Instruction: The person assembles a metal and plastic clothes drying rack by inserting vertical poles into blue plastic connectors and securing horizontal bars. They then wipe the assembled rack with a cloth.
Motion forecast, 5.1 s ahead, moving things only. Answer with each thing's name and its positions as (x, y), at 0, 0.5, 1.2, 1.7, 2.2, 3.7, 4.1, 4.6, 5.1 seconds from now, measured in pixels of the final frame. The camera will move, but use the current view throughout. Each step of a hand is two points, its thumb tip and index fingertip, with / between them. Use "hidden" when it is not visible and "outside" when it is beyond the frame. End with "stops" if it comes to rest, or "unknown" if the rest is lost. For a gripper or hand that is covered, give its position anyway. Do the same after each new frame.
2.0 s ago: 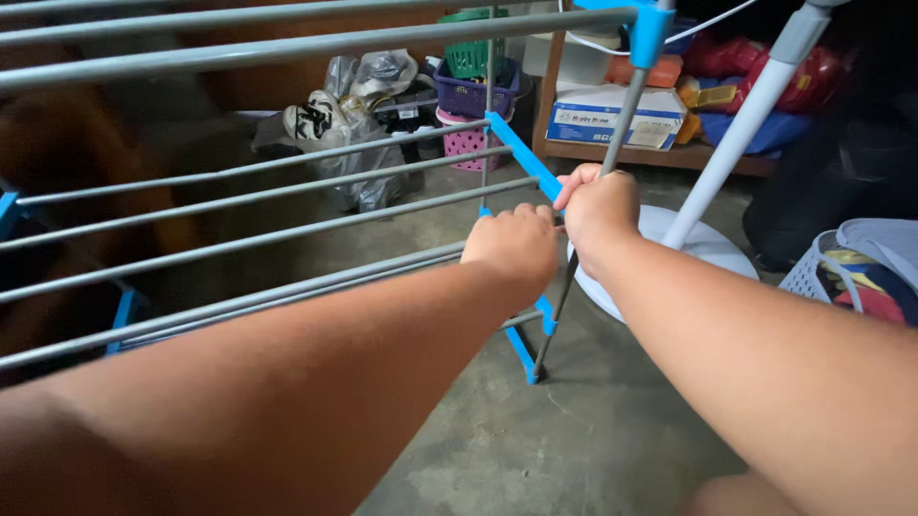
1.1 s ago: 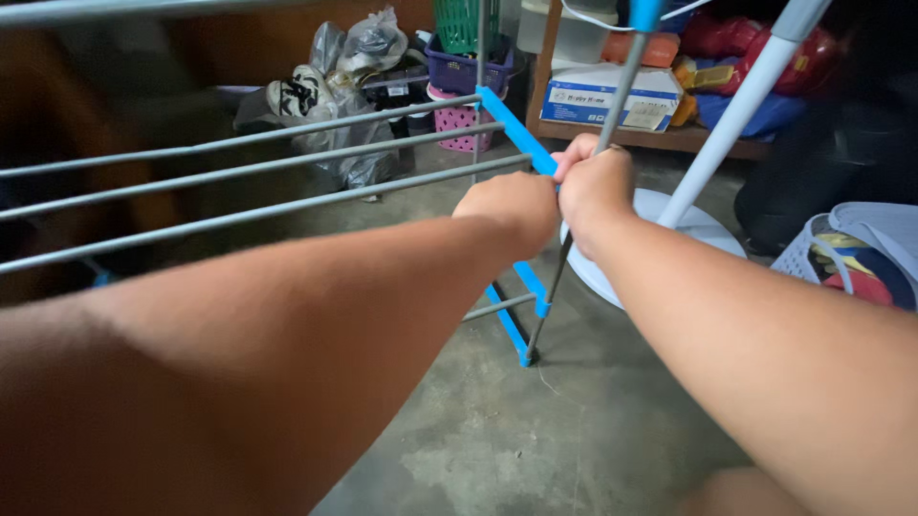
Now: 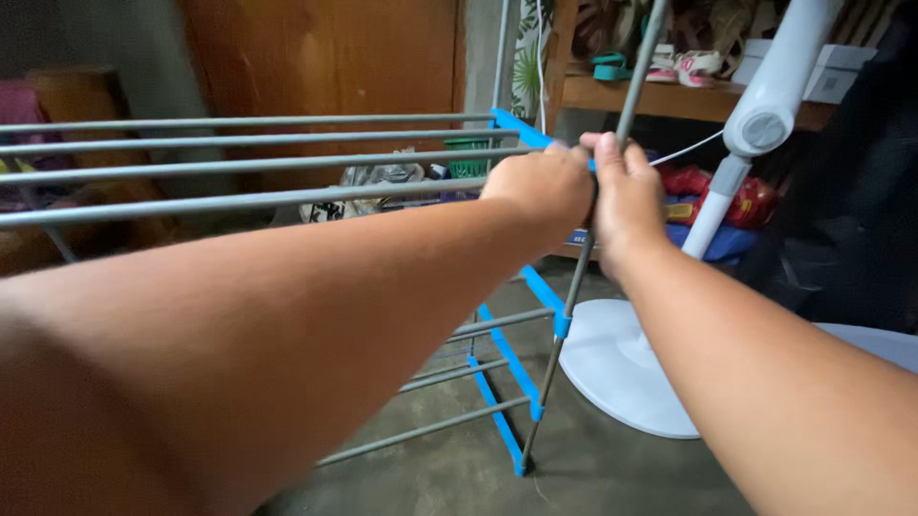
left hand: (561, 196)/(563, 164) (562, 193)/(562, 179) (551, 184)/(552, 179) (434, 181)/(443, 161) outside unknown
right hand: (607, 130)/(582, 137) (601, 125)/(574, 138) (600, 128)/(579, 160) (495, 168)/(500, 144) (131, 241)/(80, 205) outside unknown

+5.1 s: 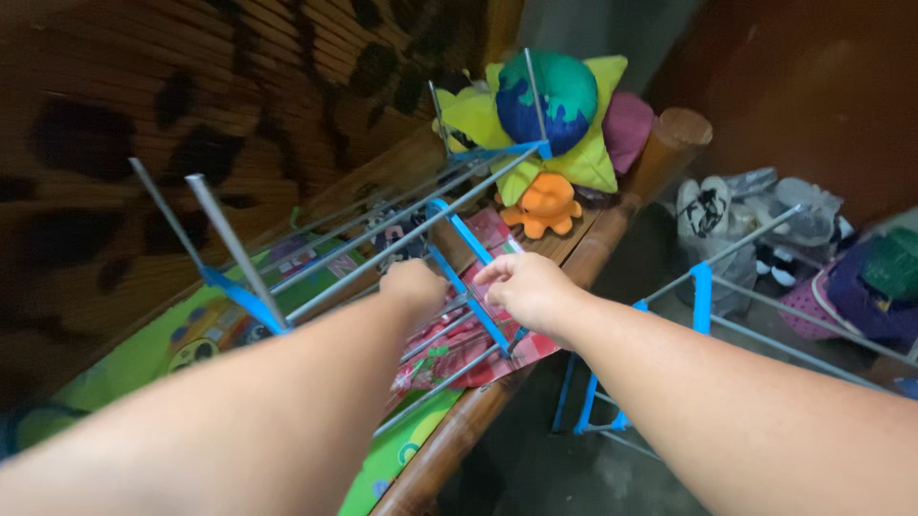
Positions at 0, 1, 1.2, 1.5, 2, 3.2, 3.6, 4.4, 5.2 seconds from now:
rack shelf section with grey bars and blue ends: (380, 229) (380, 229) (380, 229) (380, 229) (368, 233) (398, 169) (834, 5) outside (526, 258)
blue patterned cloth: (399, 236) (440, 275) (450, 280) (445, 297) (394, 337) (637, 252) (747, 392) outside outside
left hand: (437, 281)/(427, 280) (469, 298)/(471, 286) (496, 321)/(504, 302) (426, 267)/(449, 268) (300, 326)/(299, 329) (209, 264)/(226, 246) (400, 280)/(481, 271) (816, 479)/(796, 430) unknown
right hand: (490, 297)/(477, 283) (520, 298)/(507, 297) (497, 268)/(480, 279) (450, 262)/(447, 271) (386, 304)/(378, 293) (713, 190)/(698, 177) unknown

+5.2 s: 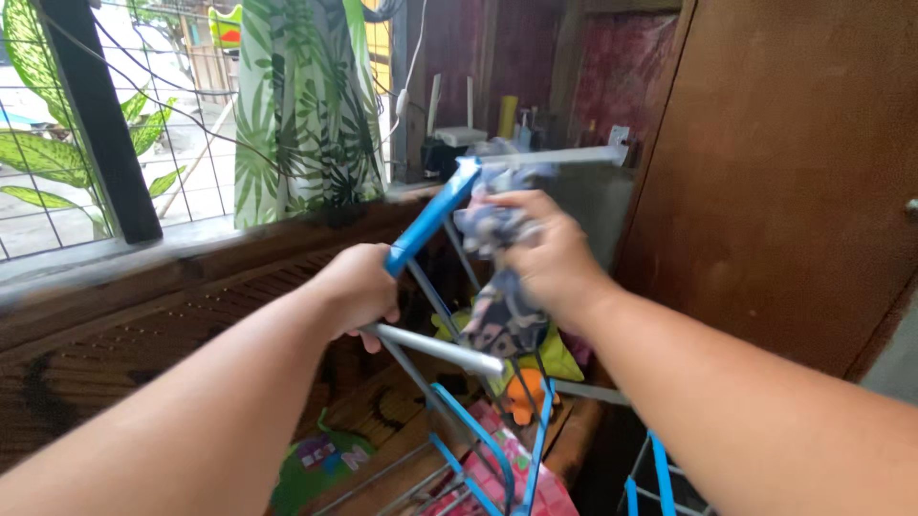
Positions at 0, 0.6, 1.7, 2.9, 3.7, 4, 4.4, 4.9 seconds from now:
rack shelf section with grey bars and blue ends: (466, 330) (463, 382) (395, 420) (449, 405) (464, 427) (520, 427) (565, 444) (593, 504)
blue patterned cloth: (499, 258) (439, 253) (451, 337) (542, 378) (604, 400) (725, 421) (885, 390) (790, 414)
left hand: (387, 298)/(398, 280) (419, 317)/(427, 311) (287, 354)/(302, 346) (227, 322)/(202, 344) (543, 359)/(521, 357) (583, 376)/(561, 375) (613, 374)/(592, 369) (670, 415)/(623, 413)
right hand: (503, 265)/(493, 216) (494, 285)/(455, 254) (447, 294)/(455, 258) (533, 328)/(507, 304) (620, 378)/(591, 339) (738, 377)/(723, 335) (879, 342)/(886, 337) (780, 402)/(760, 387)

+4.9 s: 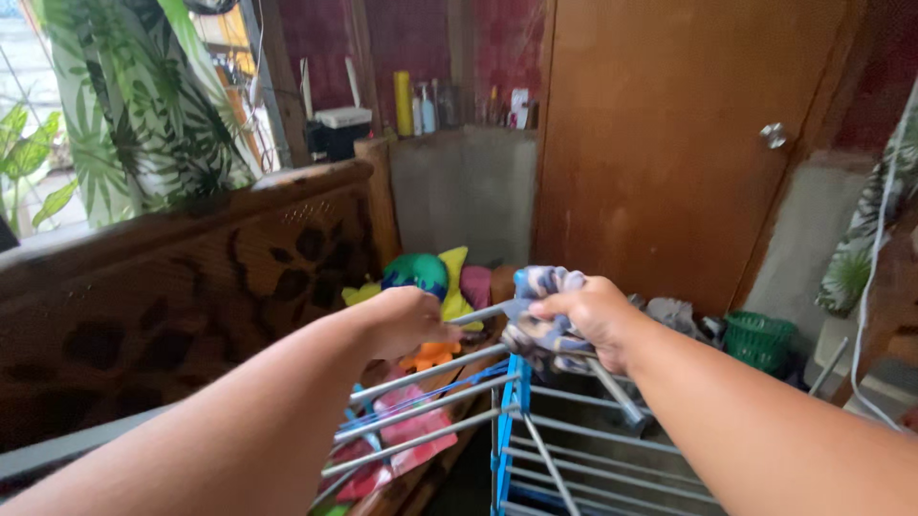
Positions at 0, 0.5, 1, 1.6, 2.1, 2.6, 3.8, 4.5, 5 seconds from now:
rack shelf section with grey bars and blue ends: (351, 409) (345, 407) (259, 360) (216, 357) (214, 376) (216, 336) (178, 351) (232, 353) (342, 310)
blue patterned cloth: (548, 318) (543, 309) (426, 308) (425, 316) (379, 335) (393, 302) (294, 321) (325, 330) (411, 321)
left hand: (458, 333)/(430, 338) (397, 290)/(393, 292) (352, 238)/(347, 257) (300, 239)/(304, 251) (312, 246)/(315, 267) (260, 314)/(253, 290) (260, 299)/(265, 305) (292, 314)/(302, 307) (128, 284)/(122, 263)
right hand: (537, 309)/(531, 299) (536, 294)/(534, 269) (407, 297)/(406, 269) (413, 307)/(420, 293) (358, 312)/(366, 304) (379, 284)/(374, 279) (307, 307)/(283, 282) (327, 312)/(323, 293) (398, 300)/(397, 288)

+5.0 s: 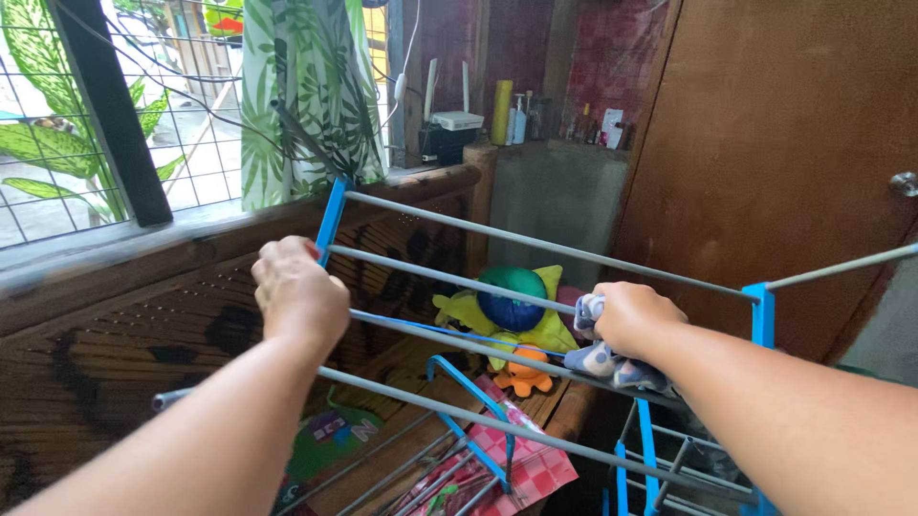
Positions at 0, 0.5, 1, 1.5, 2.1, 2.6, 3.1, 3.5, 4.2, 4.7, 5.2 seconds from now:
rack shelf section with grey bars and blue ends: (524, 330) (518, 312) (509, 305) (470, 307) (448, 295) (504, 298) (551, 309) (575, 282) (562, 287) (577, 263) (493, 302)
blue patterned cloth: (610, 351) (622, 344) (622, 359) (575, 322) (527, 331) (556, 332) (608, 300) (641, 338) (699, 327) (690, 351) (662, 349)
left hand: (321, 277)/(316, 254) (385, 316)/(371, 341) (338, 257)/(356, 256) (288, 285)/(347, 268) (282, 306)/(317, 288) (342, 296)/(376, 276) (405, 285)/(439, 272) (439, 234)/(468, 228) (405, 278)/(438, 276) (410, 271)/(440, 252) (547, 286)/(522, 291)
right hand: (598, 327)/(588, 312) (598, 327)/(602, 313) (597, 352)/(590, 336) (559, 305)/(573, 265) (509, 341)/(506, 346) (568, 362)/(554, 343) (611, 304)/(603, 251) (655, 330)/(632, 304) (707, 278)/(701, 282) (699, 313)/(699, 305) (685, 310)/(694, 300)

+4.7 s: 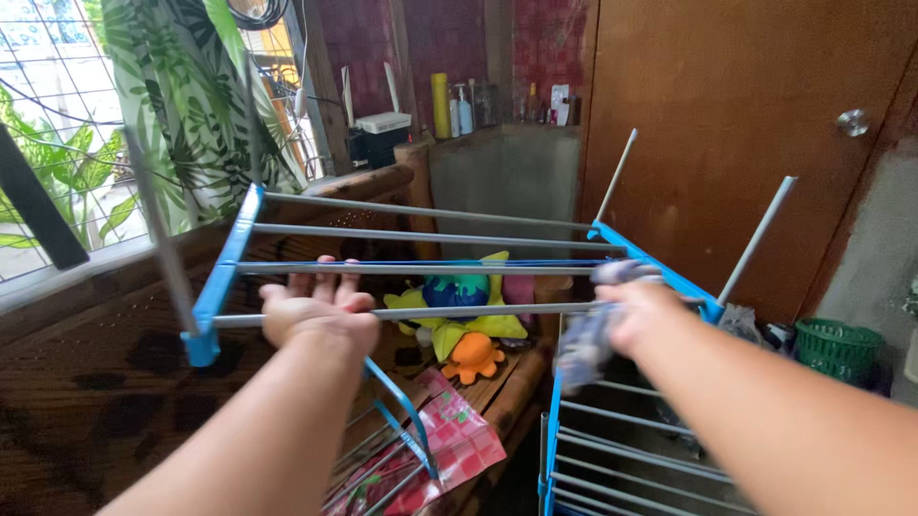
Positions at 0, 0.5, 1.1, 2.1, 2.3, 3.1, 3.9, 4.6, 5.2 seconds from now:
rack shelf section with grey bars and blue ends: (445, 258) (359, 307) (280, 313) (429, 393) (413, 399) (294, 394) (277, 383) (273, 396) (274, 402)
blue patterned cloth: (595, 327) (548, 330) (600, 423) (536, 339) (498, 350) (313, 332) (303, 314) (270, 322) (253, 330)
left hand: (259, 290)/(300, 266) (401, 286)/(384, 293) (359, 343)/(334, 315) (406, 378)/(405, 383) (439, 369)/(438, 359) (263, 302)/(285, 318) (250, 276)/(268, 290) (244, 285)/(262, 301) (229, 293)/(248, 309)
right hand: (598, 288)/(602, 280) (564, 289)/(577, 278) (575, 412)/(531, 378) (531, 327)/(529, 306) (490, 333)/(491, 314) (312, 336)/(306, 292) (308, 325)/(290, 278) (294, 337)/(258, 290) (250, 322)/(247, 286)

